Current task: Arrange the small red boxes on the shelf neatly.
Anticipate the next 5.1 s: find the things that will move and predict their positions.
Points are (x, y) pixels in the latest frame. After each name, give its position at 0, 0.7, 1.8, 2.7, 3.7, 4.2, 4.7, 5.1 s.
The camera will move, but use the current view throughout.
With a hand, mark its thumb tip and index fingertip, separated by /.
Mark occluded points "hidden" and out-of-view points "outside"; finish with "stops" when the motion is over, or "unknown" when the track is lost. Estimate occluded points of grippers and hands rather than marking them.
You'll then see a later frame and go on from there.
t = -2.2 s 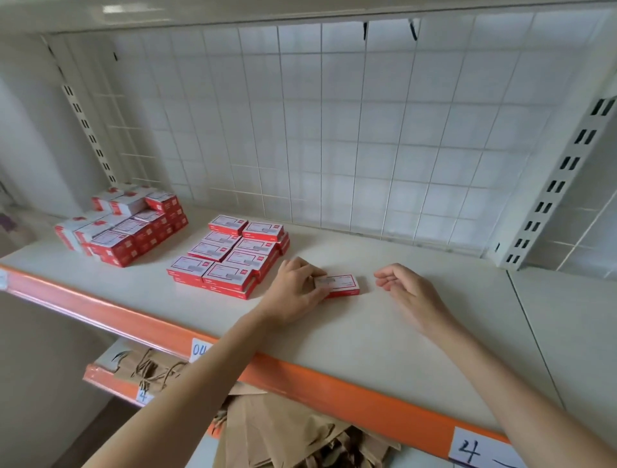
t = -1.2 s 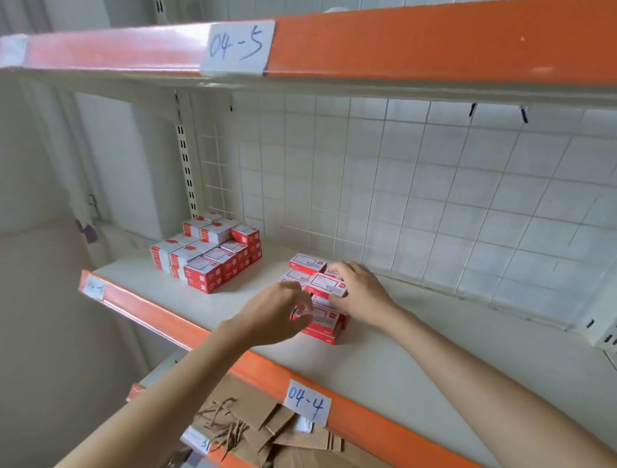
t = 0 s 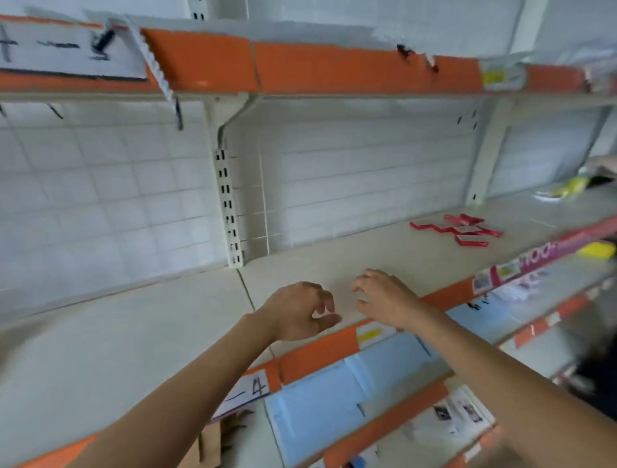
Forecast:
small red and white box: (471, 241) (471, 241) (384, 267) (106, 393) (85, 354) (84, 358) (98, 352) outside
left hand: (345, 311)/(338, 309) (466, 252)/(460, 249) (382, 288)/(373, 283) outside (56, 356)/(62, 359) (93, 368)/(60, 363) (52, 373)/(58, 372) outside
right hand: (355, 294)/(350, 284) (481, 242)/(472, 232) (390, 275)/(379, 260) (101, 415)/(103, 383) (130, 325)/(122, 320) (118, 332)/(111, 332) (79, 371)/(94, 341) outside

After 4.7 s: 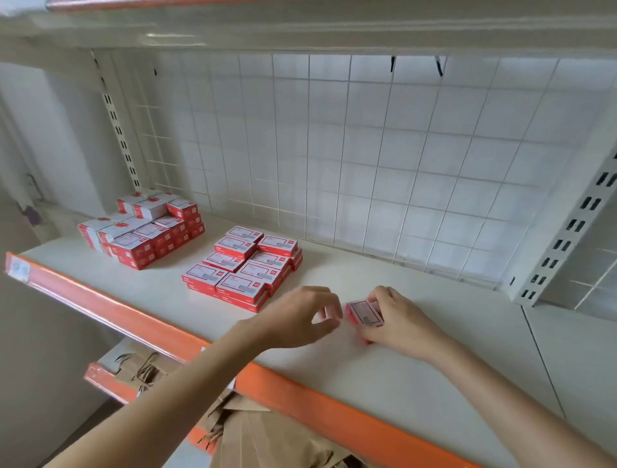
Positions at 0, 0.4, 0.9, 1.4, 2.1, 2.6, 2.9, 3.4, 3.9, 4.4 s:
small red and white box: (364, 315) (286, 259) (267, 255) stops
left hand: (338, 316)/(340, 316) (275, 292)/(281, 291) (287, 300)/(291, 301) (534, 427)/(530, 428) outside outside outside outside outside outside
right hand: (351, 324)/(364, 302) (281, 264)/(282, 243) (301, 264)/(300, 251) (572, 417)/(559, 383) outside outside outside outside outside outside

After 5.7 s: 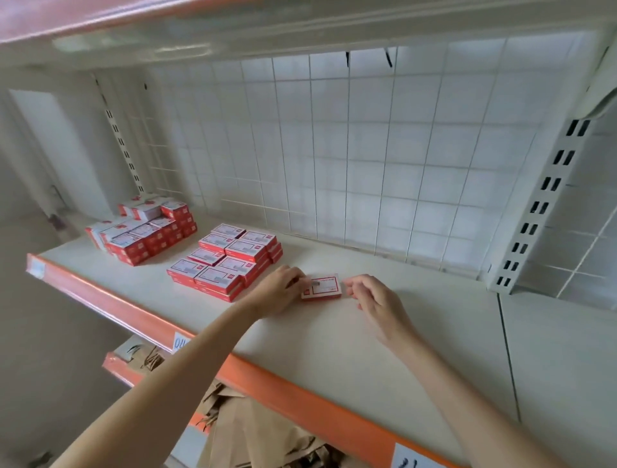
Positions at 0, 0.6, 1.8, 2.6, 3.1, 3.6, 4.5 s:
small red and white box: (321, 288) (322, 292) (204, 252) stops
left hand: (310, 279)/(302, 289) (312, 317)/(309, 301) (273, 301)/(279, 297) outside unknown
right hand: (355, 284)/(341, 285) (307, 303)/(324, 288) (291, 278)/(293, 266) outside unknown

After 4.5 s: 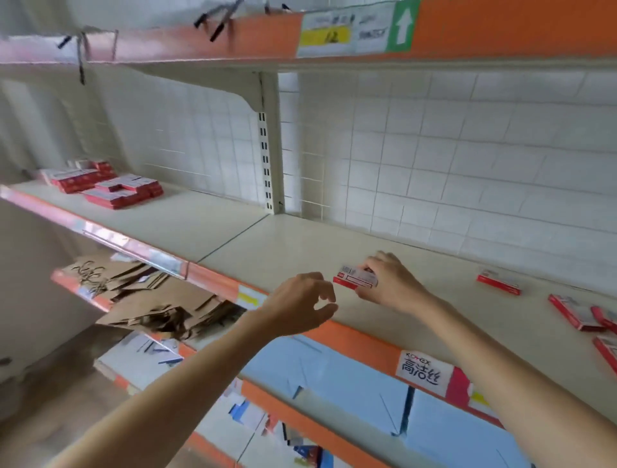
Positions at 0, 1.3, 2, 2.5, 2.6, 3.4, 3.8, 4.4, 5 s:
small red and white box: (355, 279) (153, 207) (157, 211) (152, 207) (155, 206) (159, 207) (167, 209) (132, 189) (122, 187)
left hand: (338, 304)/(336, 300) (112, 217)/(117, 213) (148, 214)/(158, 204) (145, 197)/(151, 200) (148, 201)/(155, 199) (148, 215)/(155, 210) (140, 212)/(149, 210) (100, 201)/(108, 198) (108, 198)/(114, 198)
right hand: (357, 287)/(359, 267) (152, 210)/(159, 203) (186, 207)/(181, 207) (189, 208)/(184, 208) (189, 208)/(184, 207) (165, 203)/(169, 208) (159, 215)/(172, 206) (128, 196)/(138, 185) (125, 190)/(135, 182)

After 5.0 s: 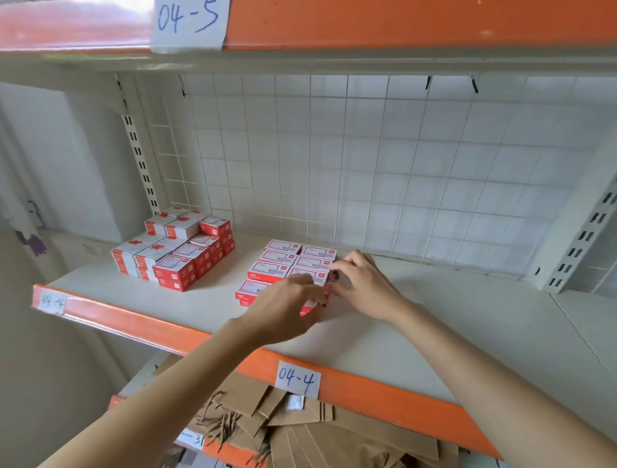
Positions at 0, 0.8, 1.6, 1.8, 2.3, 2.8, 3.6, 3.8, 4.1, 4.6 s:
small red and white box: hidden outside outside outside outside outside outside (514, 442) (427, 337) (417, 325)
left hand: (319, 306)/(323, 303) outside outside outside outside outside outside outside (423, 384)/(415, 374) (403, 337)/(388, 303)
right hand: (326, 281)/(326, 261) outside outside outside outside outside outside (505, 452)/(482, 411) (422, 340)/(414, 319) (414, 316)/(397, 313)

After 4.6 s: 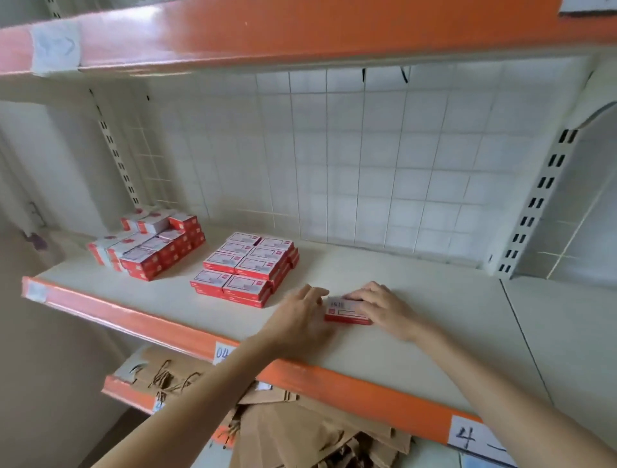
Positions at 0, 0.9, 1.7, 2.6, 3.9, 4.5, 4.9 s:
small red and white box: (347, 310) (346, 304) (338, 297) (210, 280) (199, 281) hidden hidden
left hand: (336, 321)/(329, 290) (331, 299)/(328, 303) (338, 314)/(322, 299) (203, 306)/(206, 307) (390, 325)/(388, 324) outside outside
right hand: (348, 302)/(341, 299) (388, 296)/(376, 297) (364, 301)/(366, 306) (217, 286)/(228, 262) (425, 318)/(424, 313) outside outside

